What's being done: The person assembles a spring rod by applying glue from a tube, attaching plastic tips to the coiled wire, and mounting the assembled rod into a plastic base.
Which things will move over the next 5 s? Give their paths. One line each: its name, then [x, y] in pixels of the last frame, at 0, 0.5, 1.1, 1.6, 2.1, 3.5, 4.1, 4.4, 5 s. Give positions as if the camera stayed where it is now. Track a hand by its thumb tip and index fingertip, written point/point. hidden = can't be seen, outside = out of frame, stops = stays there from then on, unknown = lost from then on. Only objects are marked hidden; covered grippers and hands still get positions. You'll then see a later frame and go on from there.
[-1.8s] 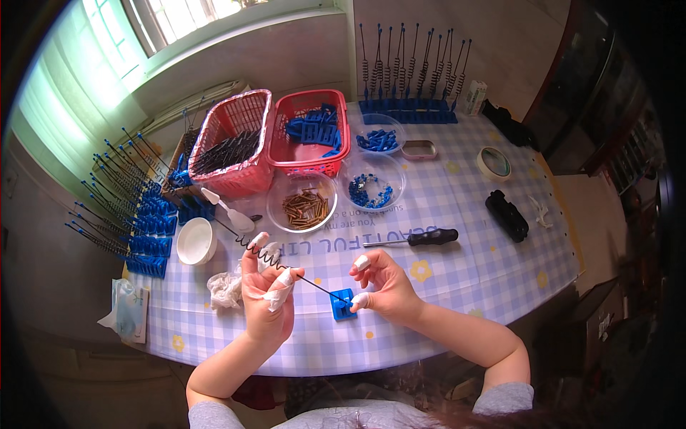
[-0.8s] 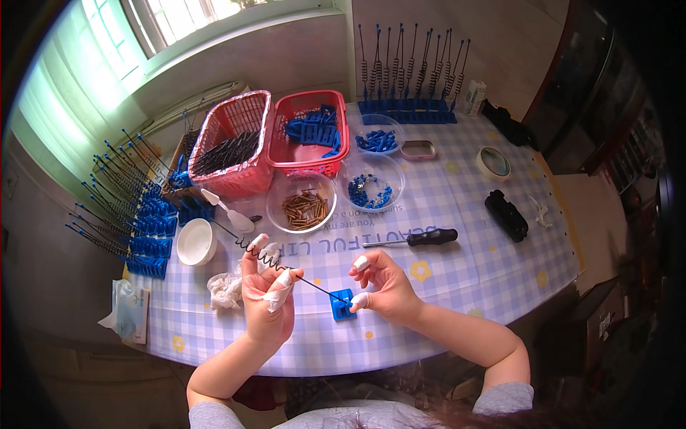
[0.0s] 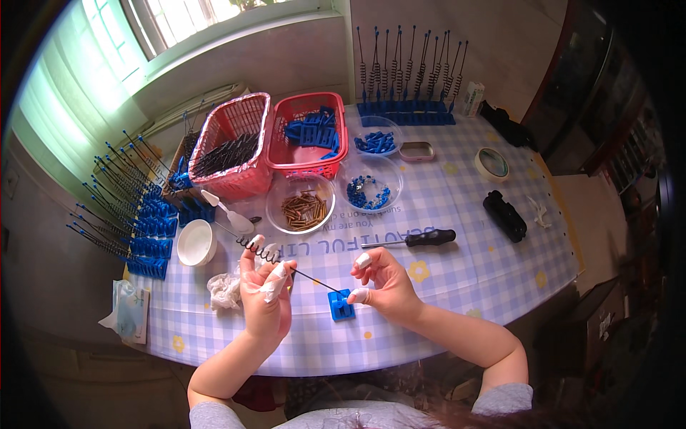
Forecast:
black coiled spring rod with blue tip: [260, 252] [285, 278] [299, 284] [298, 282] [124, 291] [150, 296] [152, 300] [161, 296] [257, 249]
yellow and black glue tube: hidden [285, 274] [285, 274] [285, 274] [277, 301] [277, 308] [275, 298] stops
crumpled white tissue: hidden [255, 267] [255, 267] [255, 267] [255, 267] [255, 267] [280, 251] [260, 268] [285, 253]
left hand: [284, 268]/[258, 240] [315, 288]/[268, 254] [327, 296]/[282, 260] [325, 293]/[278, 260] [148, 288]/[115, 280] [169, 299]/[144, 286] [172, 303]/[146, 290] [180, 299]/[153, 284] [276, 271]/[248, 232]
right hand: [348, 303]/[357, 268] [351, 292]/[363, 260] [346, 298]/[353, 276] [348, 299]/[357, 276] [289, 297]/[272, 288] [289, 297]/[276, 290] [266, 281]/[264, 257] [266, 274]/[264, 248] [338, 309]/[347, 281]

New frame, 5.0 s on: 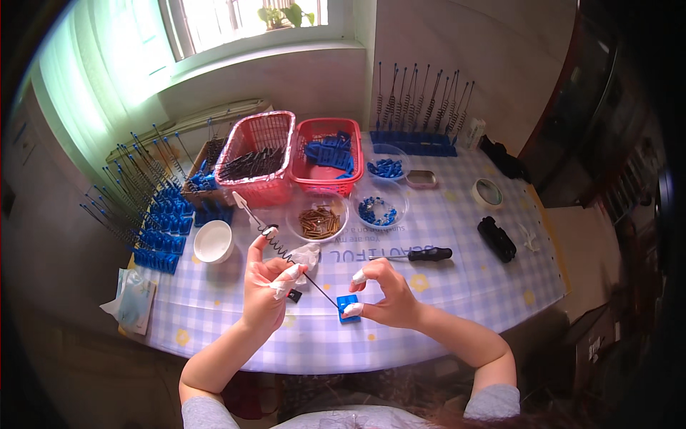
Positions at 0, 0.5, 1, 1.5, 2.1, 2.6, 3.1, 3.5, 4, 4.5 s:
black coiled spring rod with blue tip: [281, 250] [285, 252] [314, 282] [327, 313] [323, 270] [312, 270] [285, 273] [278, 268] [274, 268] [254, 255]
left hand: [298, 270]/[273, 234] [304, 274]/[277, 234] [308, 310]/[310, 263] [316, 331]/[329, 289] [324, 285]/[316, 257] [312, 277]/[313, 268] [286, 278]/[284, 267] [281, 276]/[278, 265] [275, 271]/[273, 259] [251, 257]/[247, 245]
right hand: [348, 310]/[360, 283] [350, 311]/[360, 287] [356, 279]/[357, 256] [340, 305]/[330, 305] [331, 286]/[341, 247] [328, 286]/[341, 247] [401, 163]/[396, 158] [396, 167]/[393, 167] [376, 153]/[375, 150] [363, 213]/[355, 207]

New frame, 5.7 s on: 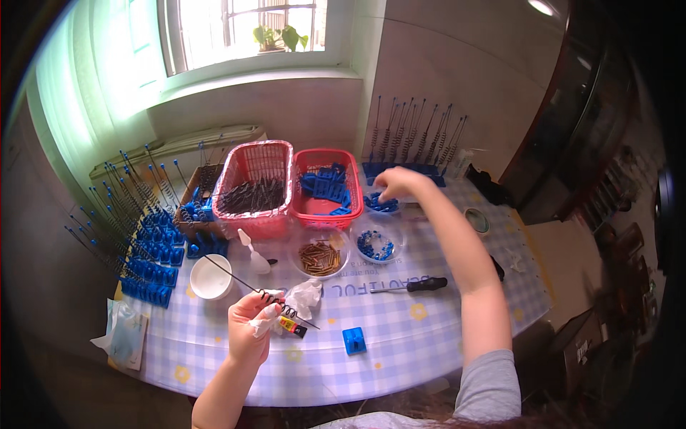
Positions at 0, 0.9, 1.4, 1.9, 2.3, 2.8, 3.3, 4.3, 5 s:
black coiled spring rod with blue tip: hidden hidden [283, 303] [281, 301] [289, 303] [307, 313] [309, 315] [316, 323] [316, 314]
blue plastic cone tip: hidden hidden hidden hidden [354, 310] hidden hidden [361, 339] [339, 335]
right hand: [385, 199]/[380, 186] [382, 211]/[377, 205] [378, 209]/[372, 206] [382, 203]/[381, 196] [360, 319]/[358, 308] [367, 340]/[367, 328] [368, 344]/[366, 333] [367, 343]/[366, 333] [361, 341]/[356, 335]

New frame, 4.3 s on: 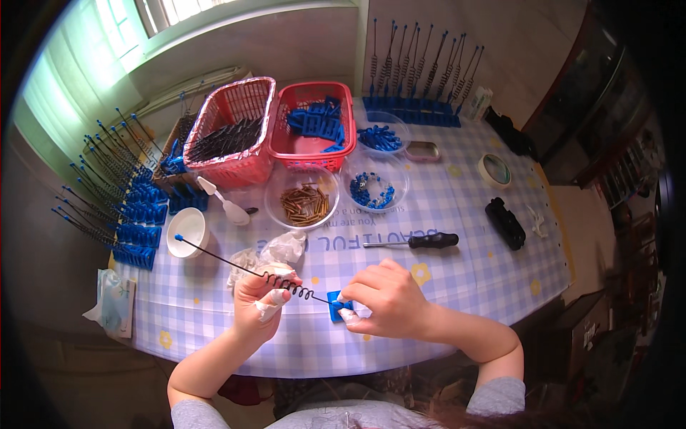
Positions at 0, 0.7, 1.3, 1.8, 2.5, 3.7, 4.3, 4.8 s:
black coiled spring rod with blue tip: [288, 285] [291, 274] [203, 246] [237, 263] [264, 260] [277, 274] [301, 288] [299, 287]
blue plastic base: [339, 307] [339, 307] [339, 307] [339, 307] [340, 309] [334, 315] [333, 319] [333, 323]
blue plastic cone tip: [345, 306] [317, 300] [234, 260] [265, 282] [295, 281] [302, 299] [320, 311] [323, 311]
left hand: [290, 301]/[285, 280] [280, 276]/[288, 266] [196, 249]/[204, 240] [230, 262]/[233, 256] [258, 259]/[256, 250] [276, 270]/[274, 270] [300, 288]/[297, 281] [300, 290]/[295, 283]
right hand: [353, 311]/[352, 299] [343, 309]/[339, 301] [313, 281]/[309, 271] [342, 291]/[339, 274] [348, 310]/[343, 298] [342, 319]/[337, 310] [325, 328]/[332, 311] [330, 320]/[332, 309]

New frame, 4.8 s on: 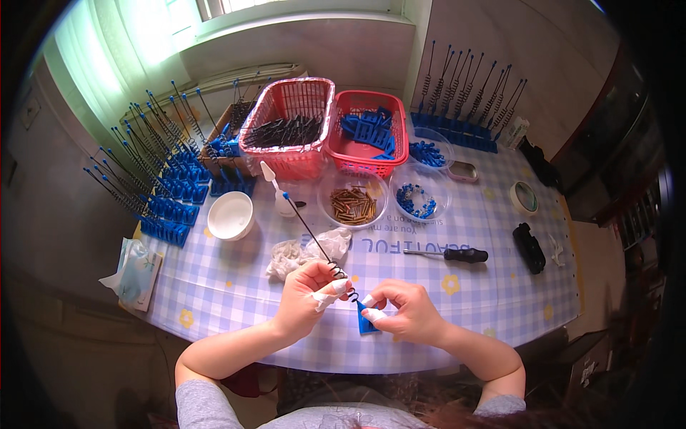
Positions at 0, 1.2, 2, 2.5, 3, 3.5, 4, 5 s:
black coiled spring rod with blue tip: [343, 281] [345, 286] [208, 357] [177, 368] [147, 368] [150, 362] [154, 358] [156, 355]
blue plastic cone tip: [361, 307] [366, 308] [238, 364] [200, 370] [167, 368] [169, 361] [173, 356] [175, 352]
assembled spring rod on blue base: hidden hidden [168, 222] [162, 232] [200, 276] [202, 279] [220, 287] [179, 232]
left hand: [343, 284]/[339, 277] [357, 312]/[364, 297] [230, 372]/[229, 357] [193, 377]/[189, 363] [159, 375]/[157, 361] [160, 369]/[160, 355] [165, 365]/[165, 351] [168, 359]/[164, 347]
right hand: [367, 316]/[369, 307] [374, 315]/[366, 309] [175, 232]/[178, 218] [160, 229]/[171, 230] [202, 289]/[206, 294] [203, 298]/[211, 302] [229, 310]/[218, 294] [187, 254]/[187, 240]

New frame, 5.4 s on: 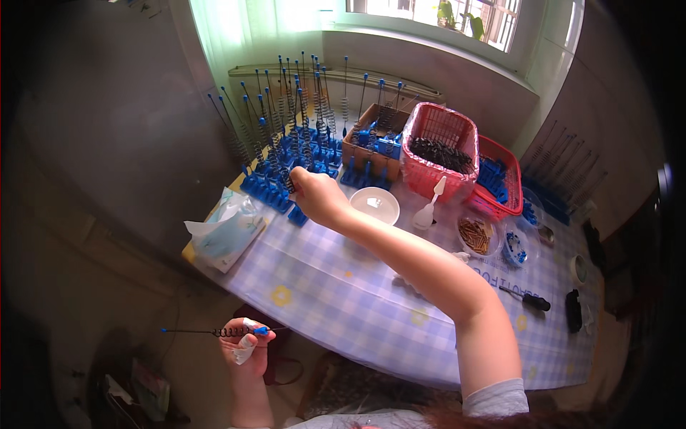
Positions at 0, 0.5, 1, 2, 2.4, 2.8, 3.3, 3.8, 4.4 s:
black coiled spring rod with blue tip: [234, 331] [262, 317] [381, 316] [421, 314] [420, 345] [412, 325] [417, 324] [410, 332] [409, 339]
blue plastic base: [464, 337] [464, 337] [464, 337] [463, 334] [463, 333] [467, 363] [471, 368] [478, 350] [480, 348]
blue plastic cone tip: [262, 330] [290, 318] [412, 327] [444, 324] [442, 350] [432, 336] [438, 340] [434, 344] [434, 346]
left hand: [251, 339]/[248, 323] [280, 323]/[278, 311] [401, 329]/[405, 318] [436, 328]/[440, 316] [432, 356]/[440, 347] [426, 339]/[425, 328] [431, 340]/[432, 330] [425, 346]/[428, 335] [429, 348]/[429, 340]
right hand: [293, 195]/[298, 184] [291, 197]/[300, 179] [462, 349]/[476, 313] [465, 337]/[472, 319] [464, 337]/[473, 323] [470, 351]/[465, 328] [468, 357]/[462, 336] [472, 355]/[470, 333] [473, 351]/[476, 334]

